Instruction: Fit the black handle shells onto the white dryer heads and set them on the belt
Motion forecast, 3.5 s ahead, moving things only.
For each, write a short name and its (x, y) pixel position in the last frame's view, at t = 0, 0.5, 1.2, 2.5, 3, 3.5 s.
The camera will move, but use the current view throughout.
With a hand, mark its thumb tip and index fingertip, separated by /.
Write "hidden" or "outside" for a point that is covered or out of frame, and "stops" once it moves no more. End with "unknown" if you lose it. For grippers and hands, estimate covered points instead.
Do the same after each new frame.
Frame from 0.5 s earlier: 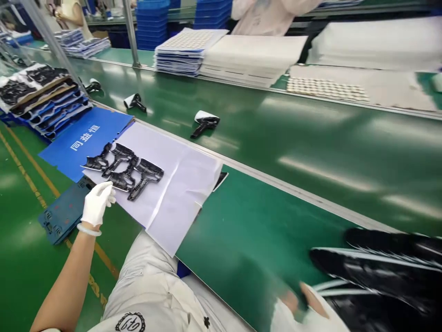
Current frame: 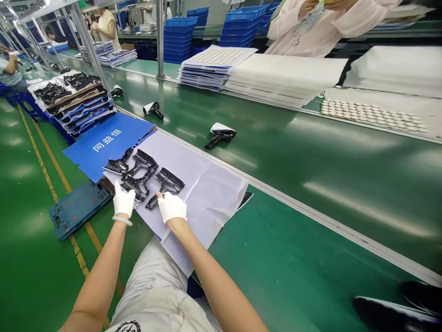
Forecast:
black and white dryer half-shell: (135, 187) (133, 189) (195, 222) (234, 249) (223, 288) (239, 263)
black and white dryer half-shell: (168, 184) (198, 185) (213, 235) (248, 251) (241, 290) (255, 263)
left hand: (134, 188)/(119, 180) (125, 186)/(132, 188) (188, 216)/(199, 217) (221, 262)/(217, 213) (240, 295)/(227, 239) (219, 266)/(214, 210)
right hand: (159, 193)/(162, 200) (203, 197)/(198, 192) (226, 256)/(225, 236) (247, 272)/(214, 277) unknown

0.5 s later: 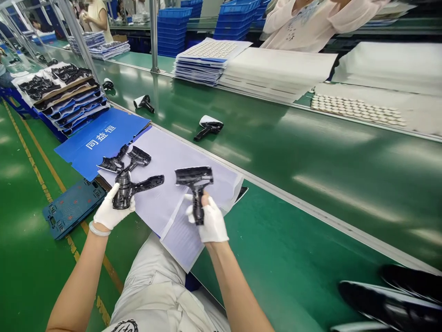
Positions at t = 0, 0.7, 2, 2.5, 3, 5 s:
black and white dryer half-shell: (130, 188) (195, 221) (235, 247) (226, 289) (241, 263) (267, 313)
black and white dryer half-shell: (195, 183) (213, 233) (249, 249) (244, 290) (256, 261) (287, 306)
left hand: (121, 185)/(129, 187) (187, 216)/(198, 215) (221, 261)/(216, 210) (242, 294)/(227, 237) (220, 266)/(213, 208) (241, 264)/(230, 228)
right hand: (201, 194)/(195, 189) (225, 253)/(225, 234) (247, 269)/(214, 276) unknown

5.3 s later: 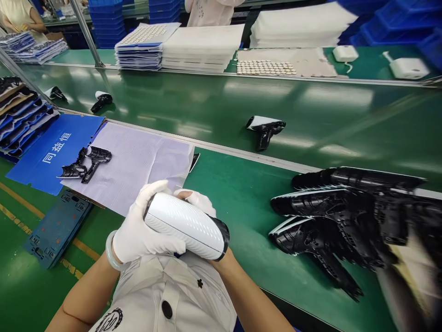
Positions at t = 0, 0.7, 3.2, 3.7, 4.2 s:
black and white dryer half-shell: (184, 233) (181, 235) hidden (151, 111) (151, 111)
black and white dryer half-shell: (189, 220) (188, 222) hidden (151, 113) (151, 113)
black and white dryer half-shell: (75, 169) (75, 169) (75, 169) (81, 175) (61, 188)
left hand: (184, 250)/(165, 185) (173, 219)/(167, 186) (84, 178)/(89, 181) (72, 175)/(67, 178) (49, 186)/(58, 183)
right hand: (178, 209)/(177, 206) (186, 196)/(179, 198) unknown

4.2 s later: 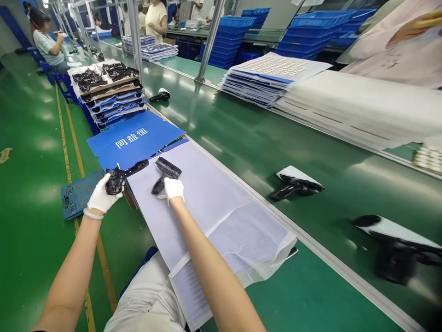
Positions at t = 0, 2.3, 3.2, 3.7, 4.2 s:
black and white dryer half-shell: (119, 179) (223, 303) (209, 287) (204, 290) (234, 296)
black and white dryer half-shell: (167, 172) (251, 313) (236, 319) (235, 320) (267, 317)
left hand: (112, 173)/(120, 174) (227, 290)/(243, 293) (222, 286)/(230, 288) (218, 285)/(235, 285) (220, 285)/(236, 293)
right hand: (159, 176)/(159, 180) (224, 320)/(224, 292) (233, 315)/(254, 312) (236, 311)/(240, 293) (228, 316)/(221, 283)

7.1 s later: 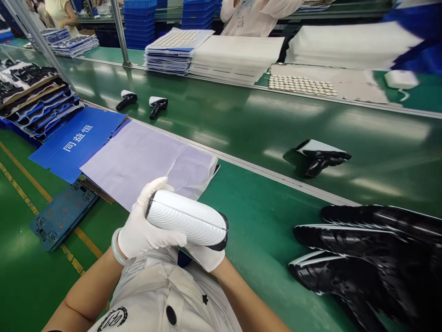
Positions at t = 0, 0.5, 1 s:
black and white dryer half-shell: (189, 214) (193, 219) (188, 223)

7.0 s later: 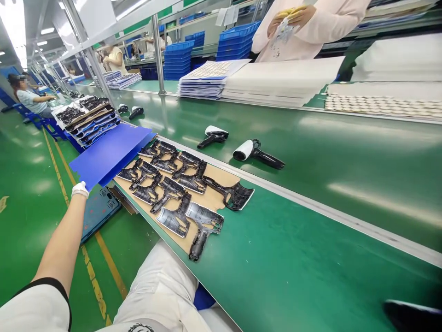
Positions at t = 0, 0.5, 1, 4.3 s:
black and white dryer half-shell: (175, 219) (175, 219) (175, 219) outside

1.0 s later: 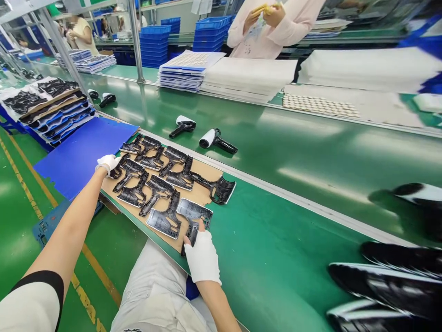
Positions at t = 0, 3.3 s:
black and white dryer half-shell: (166, 220) (345, 331)
left hand: (120, 162)/(116, 160) (321, 319)/outside
right hand: (190, 236)/(200, 221) outside

